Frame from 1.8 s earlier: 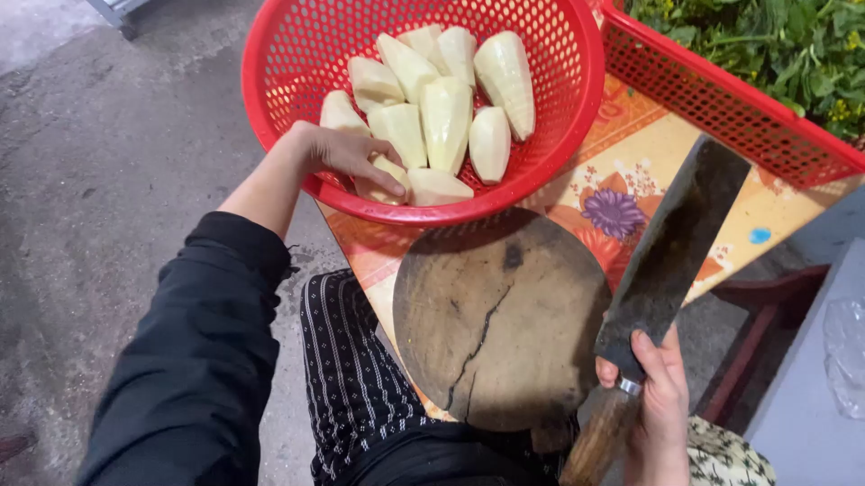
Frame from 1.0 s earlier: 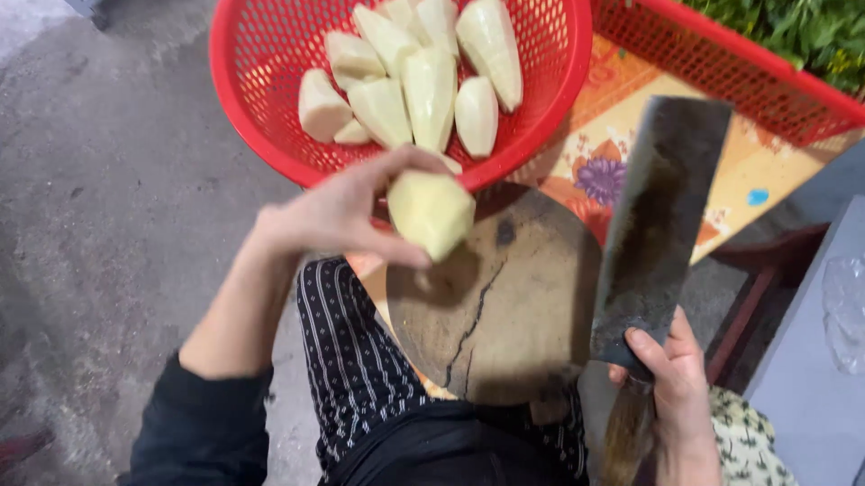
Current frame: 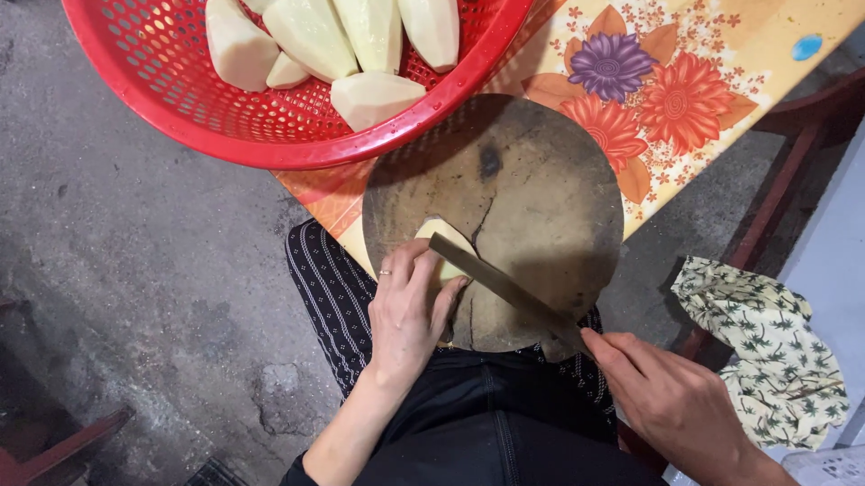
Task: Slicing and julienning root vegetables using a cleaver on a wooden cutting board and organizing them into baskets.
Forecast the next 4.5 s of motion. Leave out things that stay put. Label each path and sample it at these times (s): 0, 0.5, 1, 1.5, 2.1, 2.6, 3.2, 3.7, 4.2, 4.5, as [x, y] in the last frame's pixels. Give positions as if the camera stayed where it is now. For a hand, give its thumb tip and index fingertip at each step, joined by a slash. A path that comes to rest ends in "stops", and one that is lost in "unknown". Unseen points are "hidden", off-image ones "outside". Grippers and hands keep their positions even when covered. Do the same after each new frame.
steel cleaver with wooden handle: [514, 294] [491, 263] [488, 273] [462, 245] [490, 278] [448, 238] [481, 277] [445, 242] [476, 274] [448, 245]
peeled pale yellow root vegetable: [443, 251] [443, 249] [445, 250] [444, 248] [438, 253] [441, 249] [429, 255] [436, 255] [428, 259] [435, 256]
left hand: [461, 276]/[442, 255] [456, 271]/[444, 245] [457, 276]/[437, 266] [456, 271]/[442, 246] [455, 275]/[434, 262] [458, 278]/[442, 254] [442, 278]/[429, 260] [447, 279]/[428, 258] [446, 277]/[425, 269] [447, 279]/[433, 258]
right hand: [609, 360]/[585, 336] [576, 317]/[558, 299] [591, 334]/[564, 308] [549, 297]/[527, 274] [597, 335]/[566, 312] [525, 275]/[509, 265] [578, 330]/[551, 304] [522, 287]/[506, 267] [575, 326]/[553, 304] [517, 275]/[506, 267]

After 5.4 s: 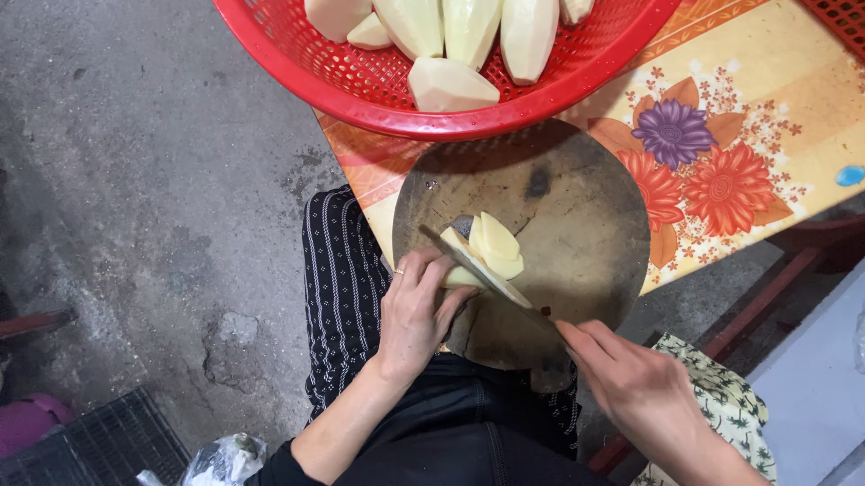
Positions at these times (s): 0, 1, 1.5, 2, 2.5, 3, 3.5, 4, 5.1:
steel cleaver with wooden handle: [497, 286] [502, 293] [470, 263] [492, 267] [486, 281] [480, 246] [493, 289] [452, 257] [465, 277]
peeled pale yellow root vegetable: [457, 265] [454, 266] [454, 265] [456, 266] [447, 266] [456, 268] [445, 270] [451, 266] [439, 267]
left hand: [471, 285]/[451, 266] [467, 285]/[442, 270] [464, 284]/[449, 260] [461, 283]/[443, 263] [445, 286]/[441, 268] [457, 281]/[446, 263] [442, 281]/[436, 269] [446, 280]/[439, 264] [433, 279]/[434, 270]
right hand: [577, 345]/[560, 325] [596, 361]/[576, 330] [548, 307]/[536, 289] [563, 327]/[546, 297] [586, 340]/[566, 316] [528, 287]/[542, 288] [590, 346]/[574, 319] [522, 290]/[517, 282] [555, 321]/[543, 305]

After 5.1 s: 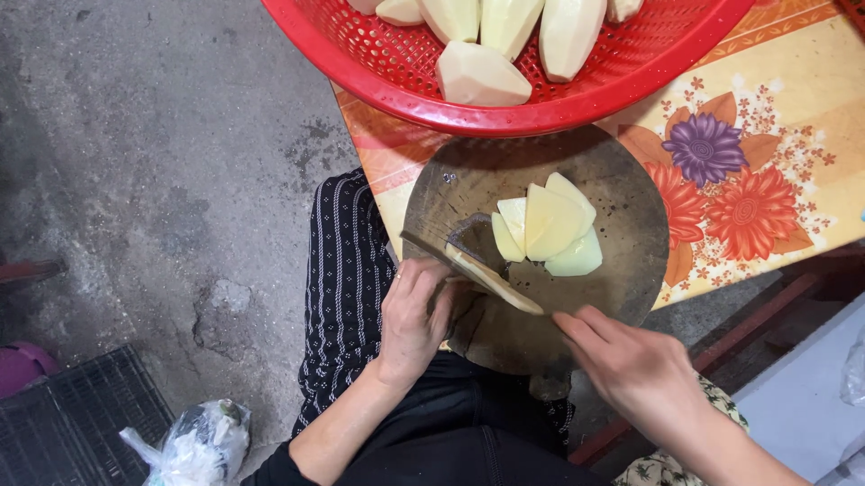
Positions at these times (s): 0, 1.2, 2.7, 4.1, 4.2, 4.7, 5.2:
steel cleaver with wooden handle: [481, 279] [461, 275] [439, 265] [430, 261] [432, 263] [448, 264] [553, 293]
peeled pale yellow root vegetable: [457, 269] [452, 272] [459, 274] [466, 269] [465, 267] [475, 270] [471, 272]
left hand: [449, 280]/[452, 271] [443, 280]/[447, 278] [449, 284]/[445, 281] [455, 284]/[450, 279] [459, 286]/[453, 281] [462, 298]/[452, 293] [468, 306]/[456, 230]
right hand: [571, 336]/[560, 318] [550, 326]/[539, 312] [507, 302]/[517, 296] [500, 296]/[515, 299] [504, 302]/[504, 296] [500, 324]/[491, 306] [548, 370]/[547, 358]

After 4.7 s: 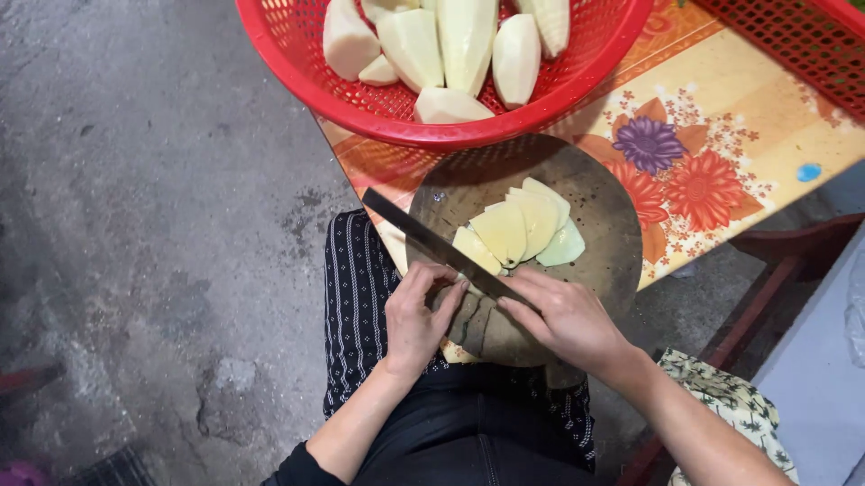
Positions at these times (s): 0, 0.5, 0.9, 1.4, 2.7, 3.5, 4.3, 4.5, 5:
steel cleaver with wooden handle: [449, 257] [542, 259] [531, 275] [530, 276] [537, 272] [548, 265] [558, 270] [557, 272] [556, 282]
left hand: [466, 284]/[457, 279] [473, 295]/[451, 230] [479, 295]/[459, 233] [482, 287]/[465, 229] [477, 286]/[462, 246] [475, 287]/[494, 238] [481, 287]/[494, 236] [477, 287]/[483, 248] [474, 283]/[483, 249]
right hand: [504, 299]/[493, 289] [552, 327]/[549, 319] [556, 344]/[561, 346] [564, 337]/[563, 324] [582, 333]/[582, 322] [594, 331]/[599, 318] [603, 339]/[602, 326] [601, 341]/[604, 331] [600, 350]/[603, 343]

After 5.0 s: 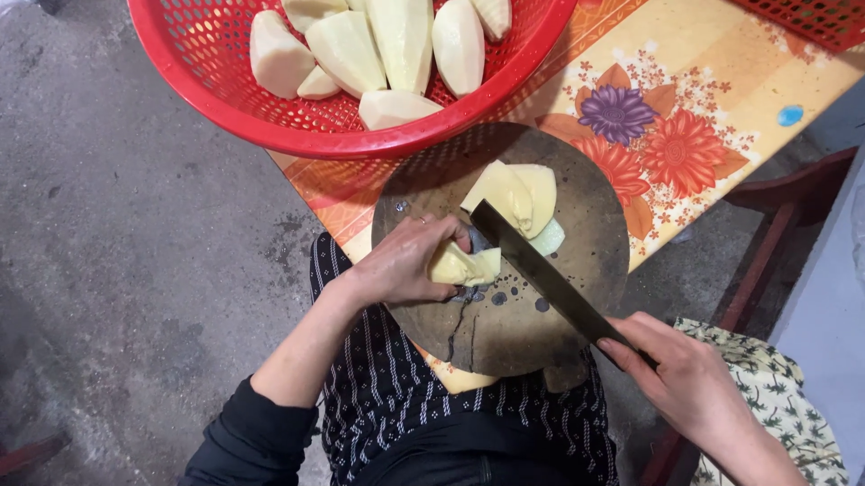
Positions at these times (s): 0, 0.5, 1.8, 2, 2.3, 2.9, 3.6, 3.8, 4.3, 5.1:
steel cleaver with wooden handle: [545, 278] [560, 290] [537, 312] [511, 316] [537, 285] [526, 273] [503, 280] [507, 277] [489, 281] [478, 274]
peeled pale yellow root vegetable: [453, 265] [445, 270] [417, 284] [403, 286] [432, 284] [438, 269] [445, 270] stops
left hand: [456, 293]/[460, 254] [442, 298]/[459, 257] [423, 311]/[433, 266] [410, 313]/[419, 269] [430, 312]/[450, 272] [414, 313]/[410, 248] [431, 285]/[431, 252] [437, 291]/[430, 253] [447, 283]/[435, 265] [443, 282]/[426, 254]
right hand: [603, 347]/[605, 337] [618, 365]/[620, 356] [613, 378]/[593, 346] [600, 371]/[582, 341] [632, 329]/[609, 312] [593, 333]/[581, 309] [566, 338]/[554, 304] [573, 338]/[561, 303] [585, 342]/[566, 314] [559, 328]/[551, 308]

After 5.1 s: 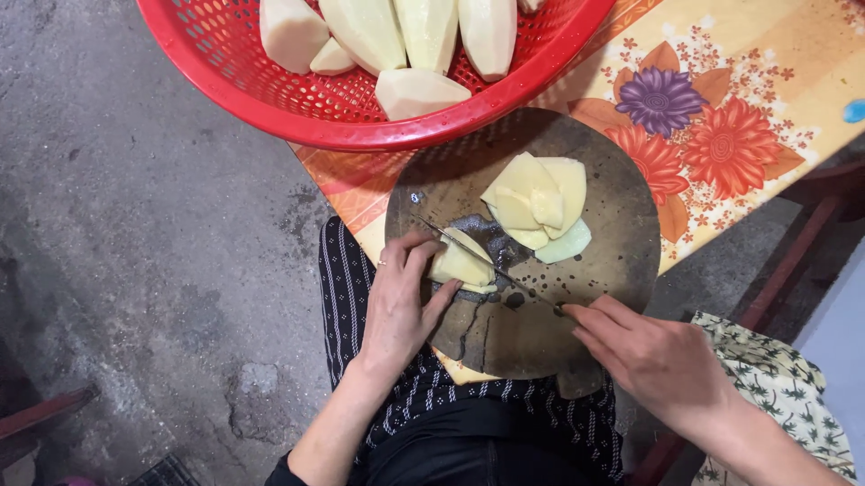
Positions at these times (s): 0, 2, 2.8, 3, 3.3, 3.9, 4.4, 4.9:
steel cleaver with wooden handle: [495, 270] [501, 259] [502, 281] [500, 283] [499, 280] [495, 280] [462, 260] [491, 282]
peeled pale yellow root vegetable: [462, 262] [452, 278] [460, 268] [462, 265] [464, 263] [467, 270] [464, 261] [471, 272]
left hand: [457, 279]/[441, 249] [468, 297]/[441, 261] [470, 282]/[447, 262] [471, 279]/[446, 262] [471, 276]/[446, 259] [472, 276]/[449, 262] [469, 273]/[449, 263] [467, 281]/[450, 268]
right hand: [577, 333]/[571, 311] [552, 309]/[562, 291] [584, 334]/[585, 320] [588, 331]/[594, 328] [591, 326]/[604, 338] [570, 324]/[582, 324] [537, 306]/[557, 305] [575, 325]/[592, 325]

